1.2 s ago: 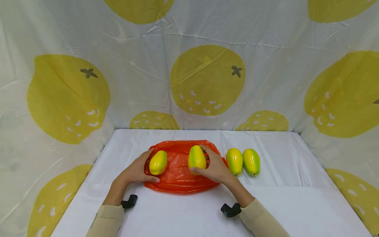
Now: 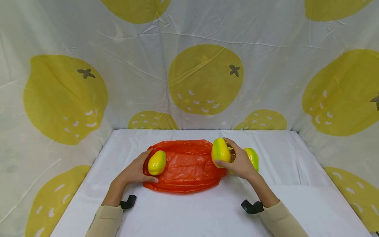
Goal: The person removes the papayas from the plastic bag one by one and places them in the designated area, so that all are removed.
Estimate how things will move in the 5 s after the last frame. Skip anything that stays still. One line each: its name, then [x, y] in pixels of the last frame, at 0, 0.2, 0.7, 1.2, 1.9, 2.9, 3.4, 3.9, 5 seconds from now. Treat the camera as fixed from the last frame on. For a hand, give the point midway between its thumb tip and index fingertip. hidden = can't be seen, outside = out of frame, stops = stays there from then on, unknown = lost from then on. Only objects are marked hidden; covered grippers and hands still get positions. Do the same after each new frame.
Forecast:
yellow-green papaya: [221, 152] [225, 149] [238, 148] [249, 148] [261, 152] [270, 157] [269, 160] stops
right hand: [216, 150] [221, 148] [234, 145] [246, 146] [257, 149] [266, 154] [265, 158] [263, 159] [267, 155]

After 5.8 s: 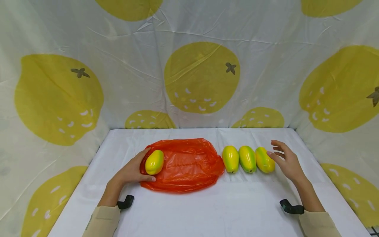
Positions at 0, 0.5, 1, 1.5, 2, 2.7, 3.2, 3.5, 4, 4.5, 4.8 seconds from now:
right hand: [266, 147] [255, 143] [237, 140] [215, 144] [199, 148] [181, 152] [172, 156] [166, 158] [157, 160] [153, 159] [151, 159]

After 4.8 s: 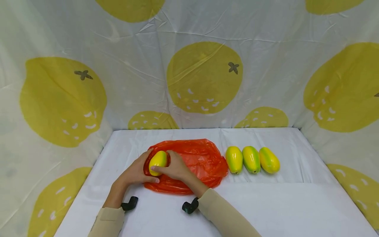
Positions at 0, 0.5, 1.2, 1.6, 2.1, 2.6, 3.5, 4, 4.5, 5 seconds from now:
yellow-green papaya: [158, 163] [158, 164] [168, 162] [178, 159] [188, 157] [205, 152] [226, 148] [244, 147] [262, 146] [278, 148]
right hand: [154, 160] [155, 161] [163, 160] [173, 157] [184, 156] [201, 151] [224, 148] [242, 146] [261, 144] [277, 145]

